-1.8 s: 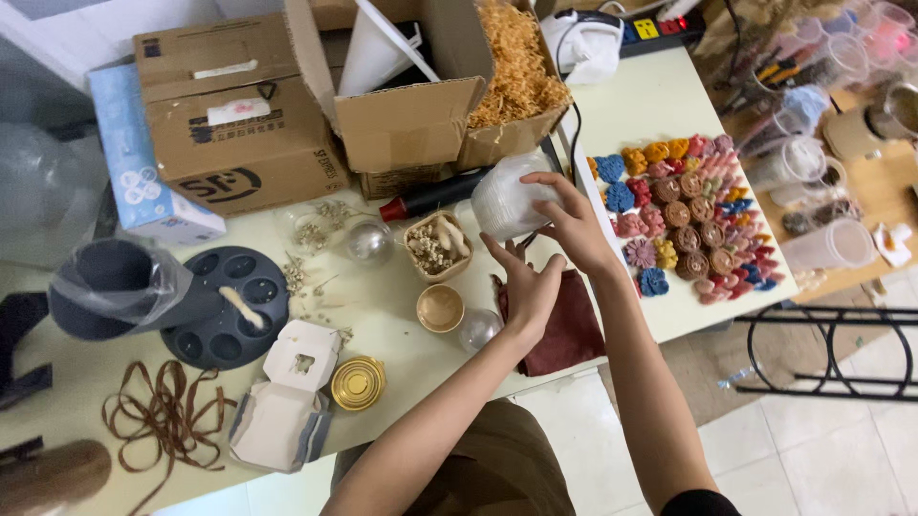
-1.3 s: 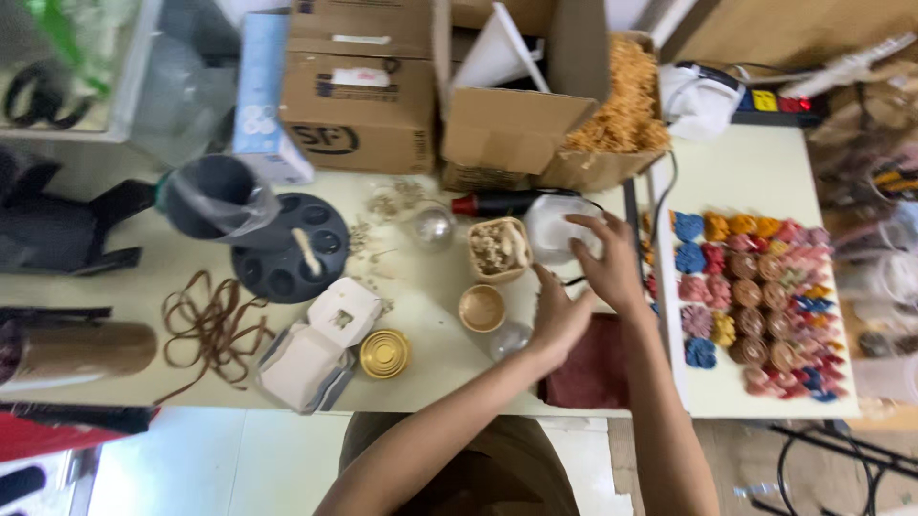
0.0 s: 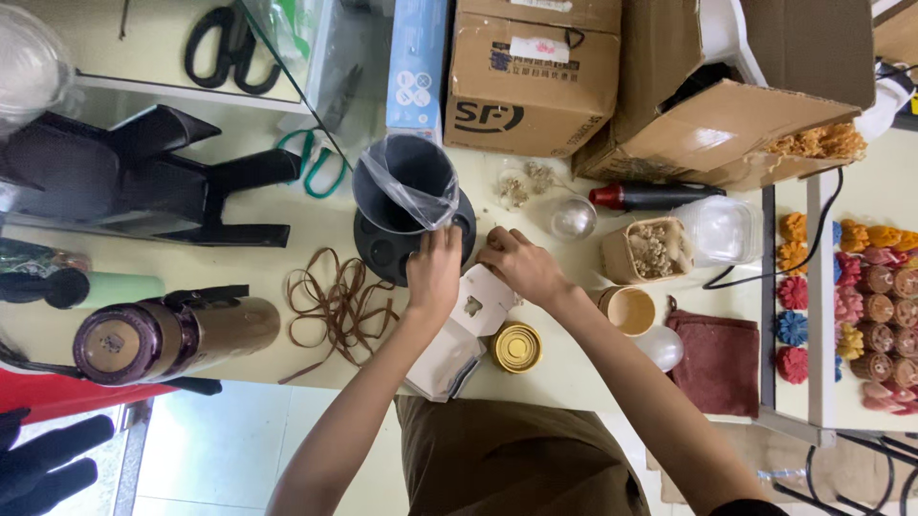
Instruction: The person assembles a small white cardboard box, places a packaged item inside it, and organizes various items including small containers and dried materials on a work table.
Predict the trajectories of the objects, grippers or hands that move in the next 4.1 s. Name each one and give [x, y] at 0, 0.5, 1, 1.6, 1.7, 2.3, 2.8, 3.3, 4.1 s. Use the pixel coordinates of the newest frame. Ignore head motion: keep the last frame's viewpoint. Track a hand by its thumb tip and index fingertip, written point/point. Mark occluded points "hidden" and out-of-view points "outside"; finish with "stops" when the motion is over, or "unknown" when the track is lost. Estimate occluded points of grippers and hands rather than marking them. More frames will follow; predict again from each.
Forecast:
cream dried bunny-tail stem: [437, 267] [432, 304] [445, 330] [639, 263] hidden hidden hidden hidden hidden
small dried flower sprigs: [498, 272] [528, 287] [530, 284] [717, 246] [712, 246] [690, 242] hidden hidden hidden
left hand: [450, 244]/[450, 235] [456, 297]/[443, 303] [445, 312]/[444, 309] [632, 221]/[639, 205] [670, 217]/[672, 195] [687, 247]/[694, 220] [690, 259]/[694, 238] [677, 277]/[683, 248] [652, 291]/[646, 246]
right hand: [490, 271]/[481, 262] [526, 310]/[518, 278] [530, 298]/[527, 284] [719, 251]/[716, 236] [713, 244]/[709, 230] [703, 256]/[710, 220] [702, 251]/[709, 216] [721, 243]/[729, 217] [724, 266]/[735, 249]

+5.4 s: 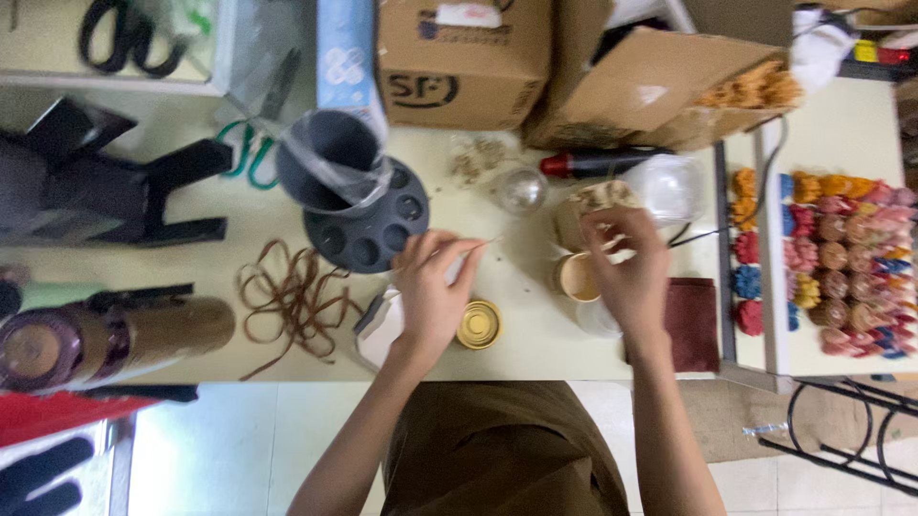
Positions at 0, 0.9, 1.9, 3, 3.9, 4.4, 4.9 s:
left hand: [482, 255]/[478, 247] [478, 267]/[473, 235] [469, 187]/[443, 124] [415, 256]/[407, 247] [391, 254]/[387, 254] stops
right hand: [585, 231]/[588, 220] [667, 187]/[667, 173] [509, 146]/[510, 142] [434, 169]/[429, 163] [405, 208]/[397, 202] [413, 216]/[394, 204] [411, 224]/[390, 207]

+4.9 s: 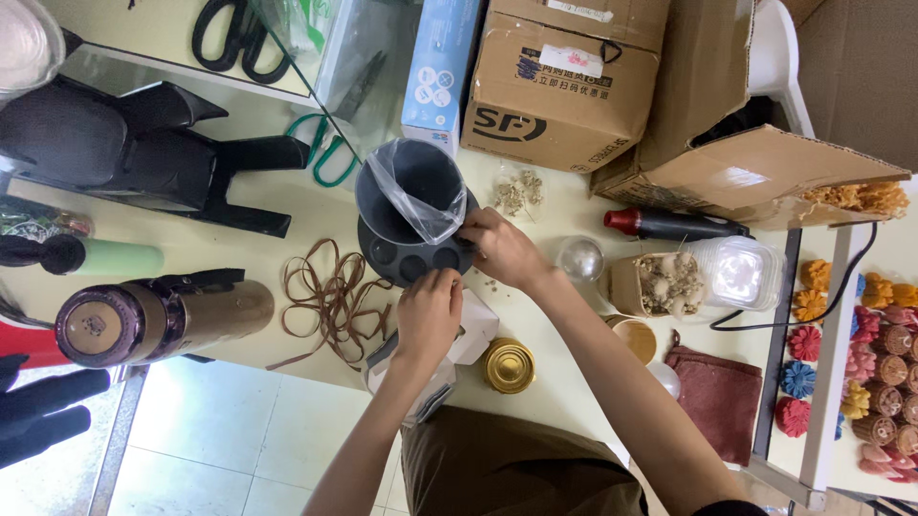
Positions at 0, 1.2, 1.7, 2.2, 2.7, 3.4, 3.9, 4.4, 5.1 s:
left hand: [457, 286]/[454, 286] [461, 288]/[459, 282] [499, 293]/[496, 269] [490, 292]/[498, 282] [531, 202]/[535, 202] [589, 311]/[606, 299] [584, 312]/[591, 306] [526, 197]/[514, 186] [492, 222]/[491, 217]
right hand: [476, 256]/[459, 235] [488, 234]/[481, 231] [551, 261]/[543, 246] [553, 328]/[548, 311] [572, 370]/[574, 353] [571, 381]/[572, 358] [566, 378]/[568, 352] [558, 341]/[563, 324] [549, 213]/[553, 193]

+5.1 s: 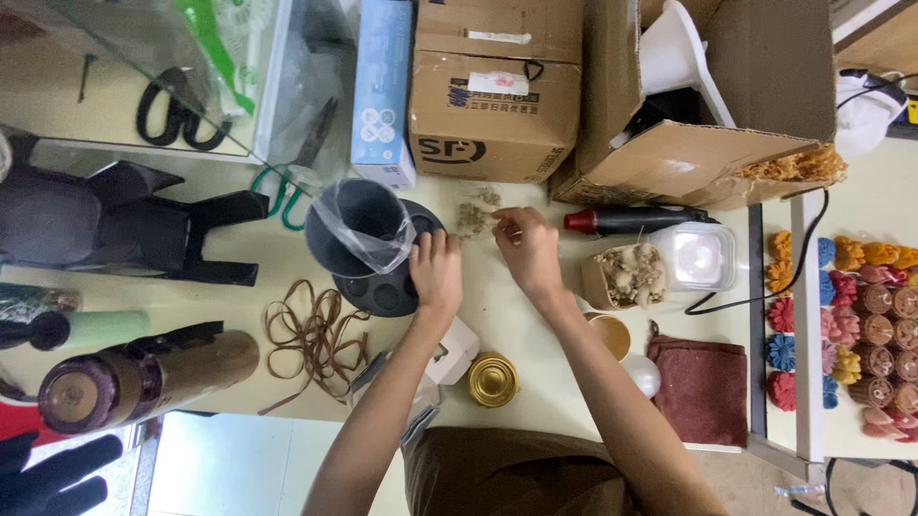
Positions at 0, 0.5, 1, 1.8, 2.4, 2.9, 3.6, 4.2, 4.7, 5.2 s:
tan square cup of dried flowers: [630, 274] [630, 274] [630, 274] [630, 274] [627, 282] [640, 282] [642, 282] [654, 286] [845, 415] outside
clear plastic tub with dried flower bits: [478, 212] [478, 212] [478, 212] [483, 236] [492, 338] [480, 340] [482, 338] [505, 340] [591, 397] outside
left hand: [452, 248]/[450, 243] [466, 232]/[464, 232] [490, 234]/[484, 232] [501, 269]/[474, 205] [513, 386]/[486, 310] [491, 386]/[474, 307] [492, 379]/[480, 306] [512, 386]/[509, 304] [611, 467]/[633, 371] outside
right hand: [498, 233]/[497, 214] [502, 272]/[499, 252] [630, 392]/[636, 373] [645, 352]/[697, 315] [604, 315]/[688, 285] [617, 307]/[695, 297] [621, 312]/[703, 288] [645, 322]/[734, 303] [875, 491]/outside outside

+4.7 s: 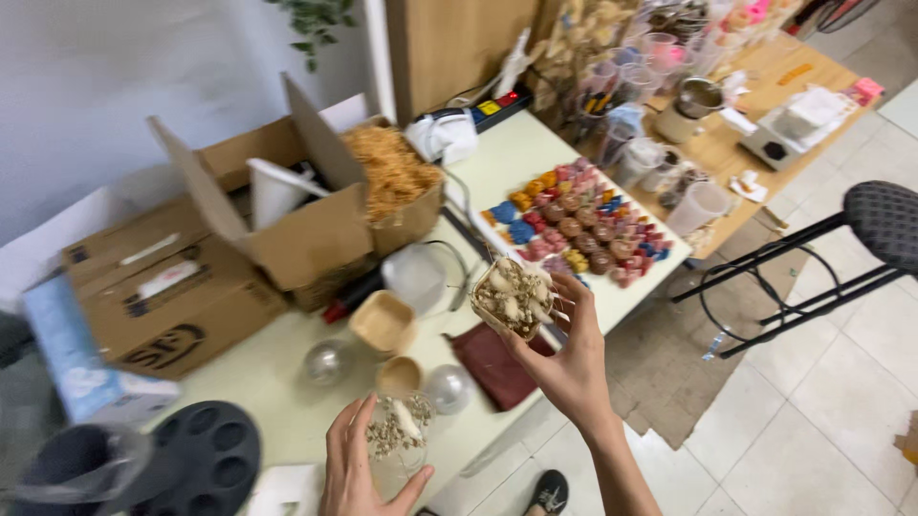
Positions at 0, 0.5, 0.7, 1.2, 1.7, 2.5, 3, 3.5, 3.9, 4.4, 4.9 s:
tan square cup of dried flowers: [514, 297] [783, 280] [841, 267] [866, 177] [854, 91] outside outside outside outside outside outside
clear plastic tub with dried flower bits: [397, 429] [688, 377] [724, 358] [762, 246] [790, 156] [815, 143] [777, 126] [763, 116] [777, 76] stops
left hand: [426, 468]/[367, 387] [710, 419]/[652, 339] [745, 396]/[687, 323] [777, 281]/[732, 224] [804, 188]/[760, 145] [826, 163]/[794, 139] [785, 144]/[761, 121] [781, 139]/[753, 115] [786, 65]/[781, 62] [732, 118]/[728, 115] [766, 49]/[752, 42]
right hand: [507, 331]/[555, 274] [776, 311]/[819, 261] [833, 296]/[873, 254] [858, 201]/[894, 170] [853, 114]/[878, 85] [916, 15]/outside outside outside outside [794, 3]/outside [796, 2]/outside

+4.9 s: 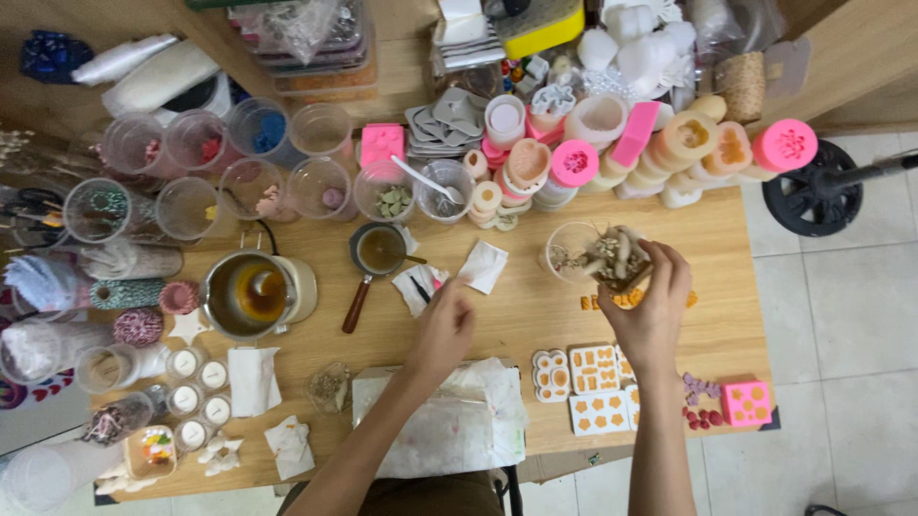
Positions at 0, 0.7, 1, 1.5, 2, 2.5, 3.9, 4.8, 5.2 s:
tan square cup of dried flowers: [617, 258] [613, 263] [614, 263] [610, 265] [616, 267] [606, 266] [622, 262] [599, 248] [606, 258]
left hand: [467, 313]/[465, 280] [543, 290]/[567, 255] [538, 302]/[564, 248] [554, 299]/[601, 266] [535, 296]/[569, 260] [557, 300]/[602, 279] [555, 271]/[573, 253] [569, 303]/[560, 262] [472, 390]/[467, 373]
right hand: [603, 288]/[645, 241] [607, 301]/[632, 243] [614, 300]/[631, 239] [605, 299]/[622, 243] [611, 298]/[632, 241] [605, 296]/[630, 246] [617, 274]/[653, 252] [611, 239]/[615, 230] [514, 259]/[517, 253]

